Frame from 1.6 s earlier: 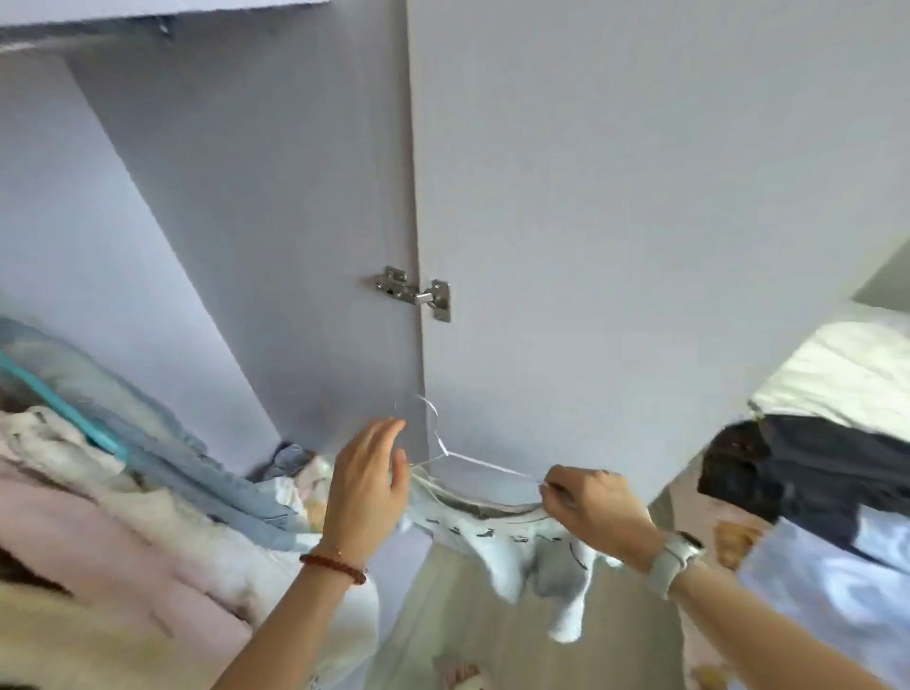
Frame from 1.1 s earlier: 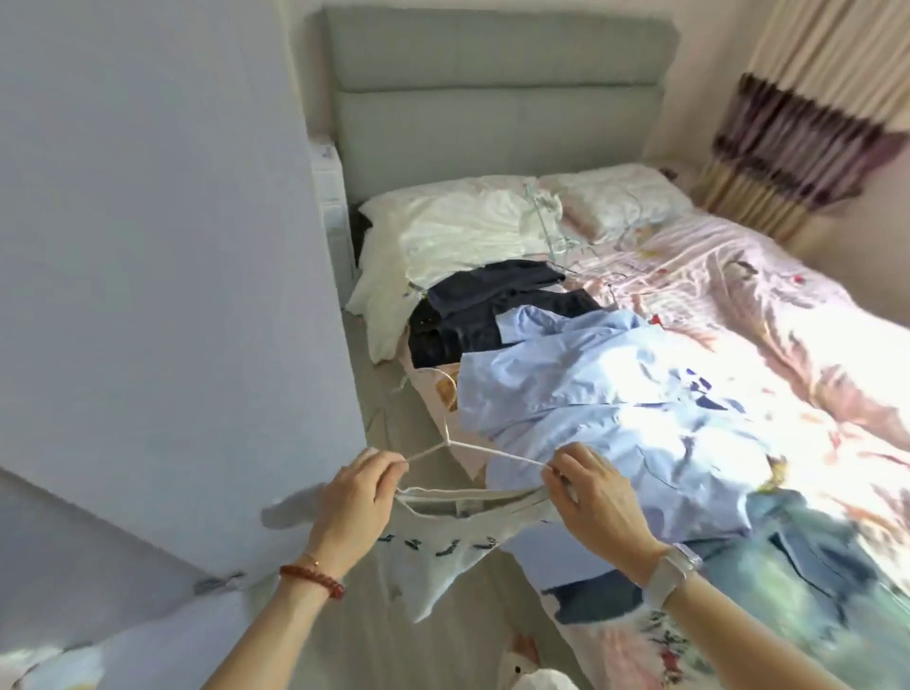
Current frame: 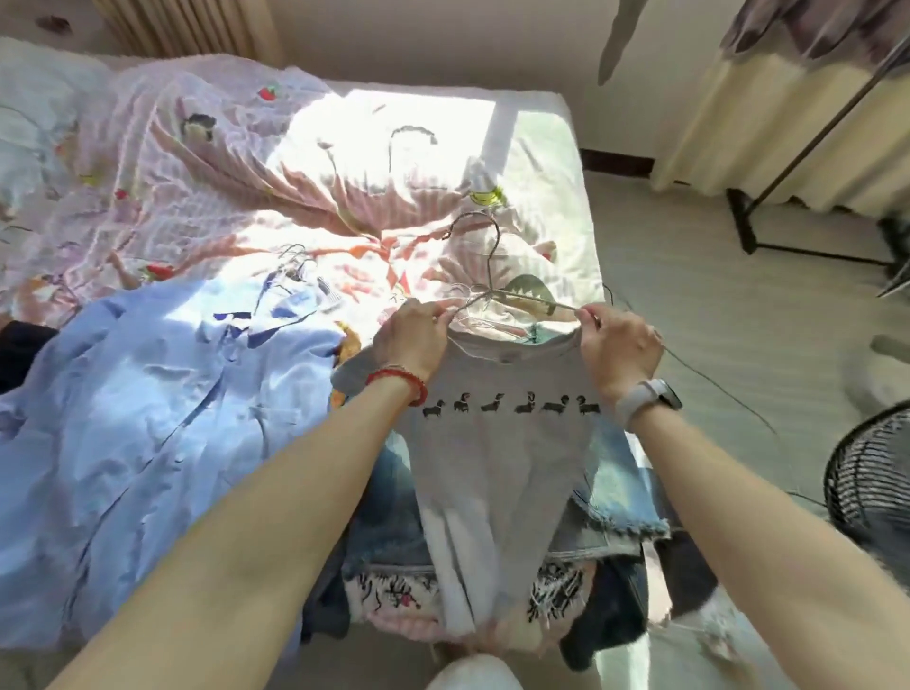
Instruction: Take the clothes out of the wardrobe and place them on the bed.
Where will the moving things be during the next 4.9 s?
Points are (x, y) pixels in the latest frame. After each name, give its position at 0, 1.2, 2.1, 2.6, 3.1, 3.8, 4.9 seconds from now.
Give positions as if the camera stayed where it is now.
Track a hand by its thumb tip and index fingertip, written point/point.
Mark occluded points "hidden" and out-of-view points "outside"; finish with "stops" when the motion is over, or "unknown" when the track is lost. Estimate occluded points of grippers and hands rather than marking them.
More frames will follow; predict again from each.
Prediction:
left hand: (446, 306)/(445, 305) outside unknown
right hand: (585, 306)/(586, 308) outside unknown

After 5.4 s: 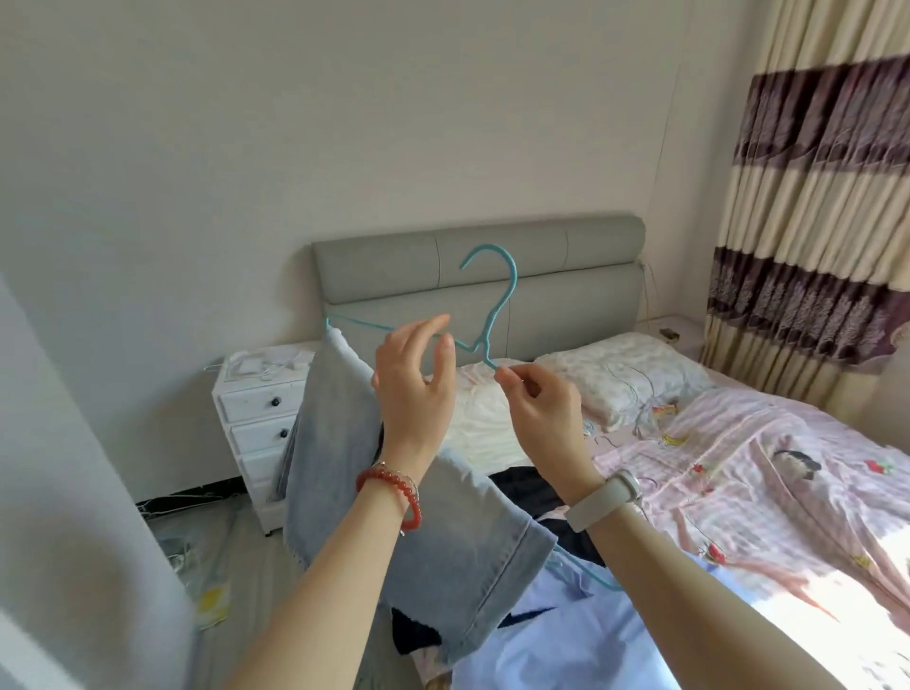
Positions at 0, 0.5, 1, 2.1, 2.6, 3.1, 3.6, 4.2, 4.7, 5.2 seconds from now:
blue jeans on teal hanger: (434, 526) (517, 527) (533, 560) (500, 523) stops
left hand: (445, 332)/(450, 317) (499, 440)/(492, 427) (545, 505)/(533, 490) outside unknown
right hand: (500, 368)/(494, 384) (600, 395)/(594, 403) (653, 474)/(653, 462) outside unknown

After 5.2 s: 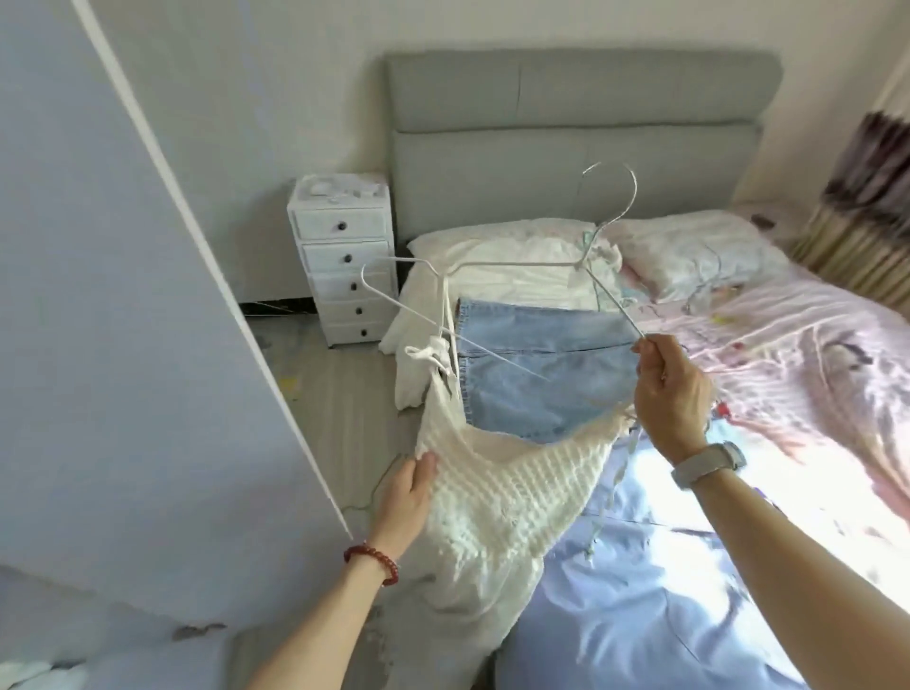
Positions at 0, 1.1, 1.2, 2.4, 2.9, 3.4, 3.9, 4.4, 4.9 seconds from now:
white smocked dress on hanger: (476, 534) (426, 208) (440, 186) (526, 317) (523, 286) stops
left hand: (432, 457)/(443, 466) (367, 50)/(378, 67) (395, 28)/(403, 44) (551, 261)/(547, 251) (542, 215)/(544, 199) (470, 315)/(464, 298) (269, 590)/(256, 574) outside unknown
right hand: (651, 345)/(636, 348) (550, 99)/(543, 101) (567, 88)/(561, 91) (629, 268)/(636, 270) (598, 228)/(607, 219) (511, 311)/(509, 302) (318, 524)/(294, 514) outside unknown

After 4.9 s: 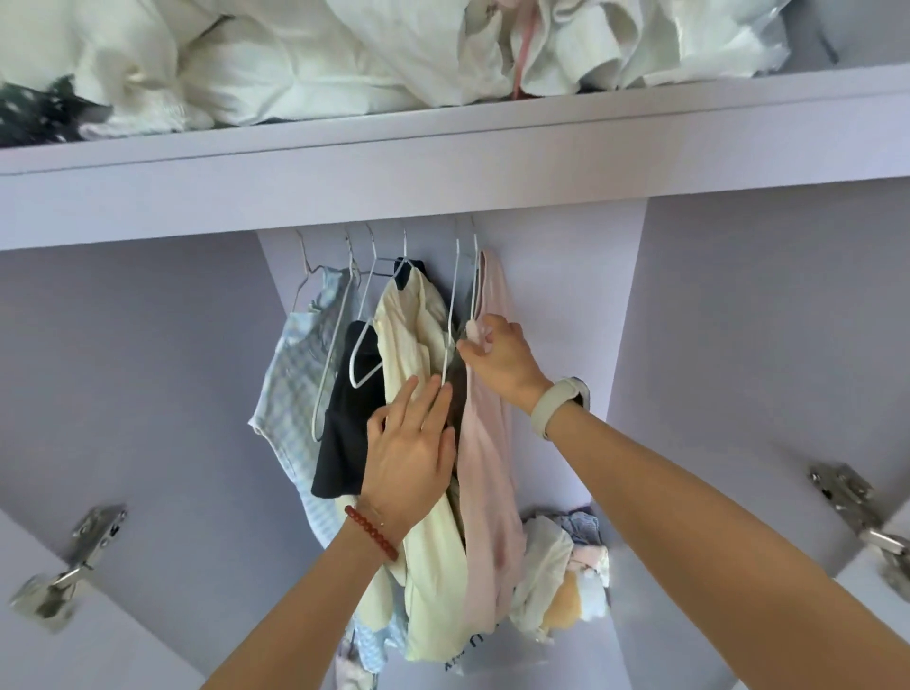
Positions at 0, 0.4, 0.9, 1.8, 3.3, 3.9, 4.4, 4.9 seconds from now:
pink printed T-shirt on hanger: (488, 462) (533, 446) (559, 418) outside hidden hidden hidden hidden
left hand: (444, 426)/(443, 393) (442, 433)/(445, 393) (467, 445)/(459, 393) outside unknown
right hand: (460, 341)/(473, 325) (518, 310)/(517, 312) (594, 340)/(587, 346) unknown

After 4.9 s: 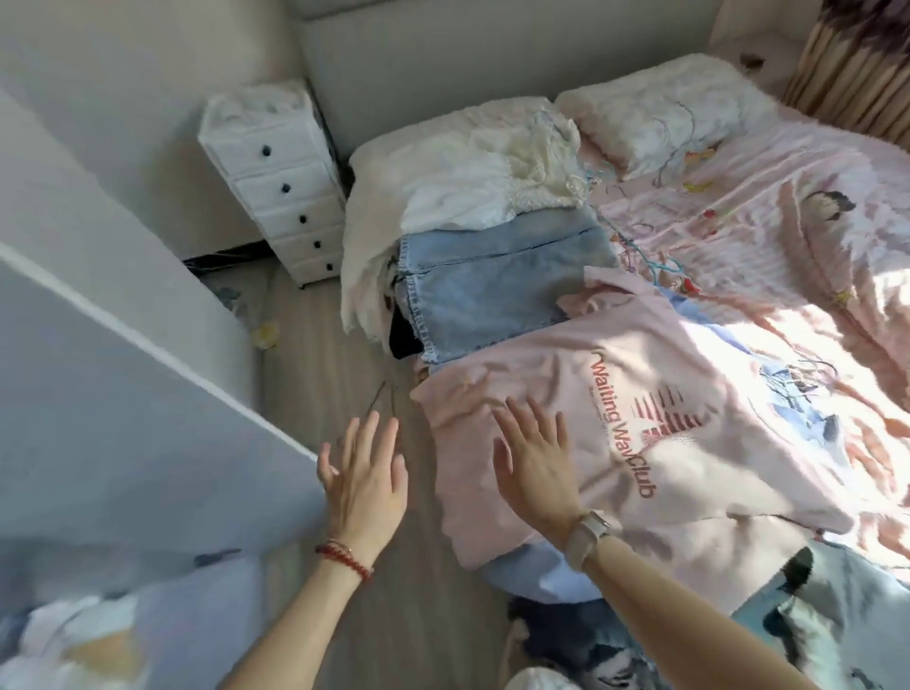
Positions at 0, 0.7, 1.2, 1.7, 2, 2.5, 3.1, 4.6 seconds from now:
olive-gray mottled pants on hanger: outside outside outside outside outside outside (194, 609) (329, 196)
left hand: (396, 463)/(392, 433) outside unknown
right hand: (498, 439)/(494, 406) outside unknown

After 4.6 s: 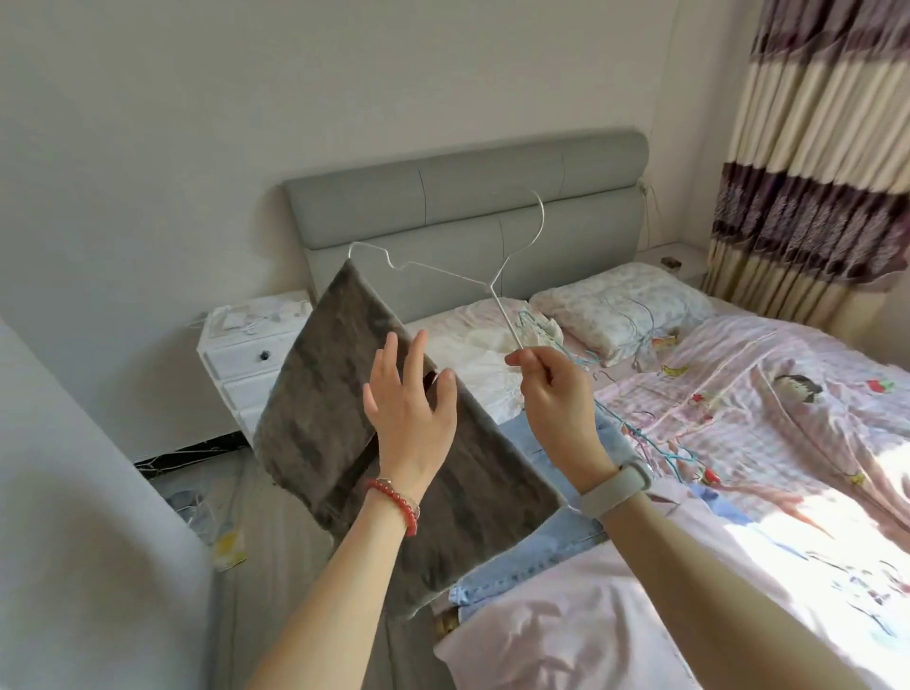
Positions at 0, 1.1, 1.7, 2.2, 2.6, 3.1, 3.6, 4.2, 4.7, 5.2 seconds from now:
olive-gray mottled pants on hanger: (398, 455) (517, 485) stops
left hand: (445, 366)/(425, 330) (518, 481)/(504, 456) outside unknown
right hand: (528, 351)/(504, 361) (573, 461)/(569, 433) outside unknown

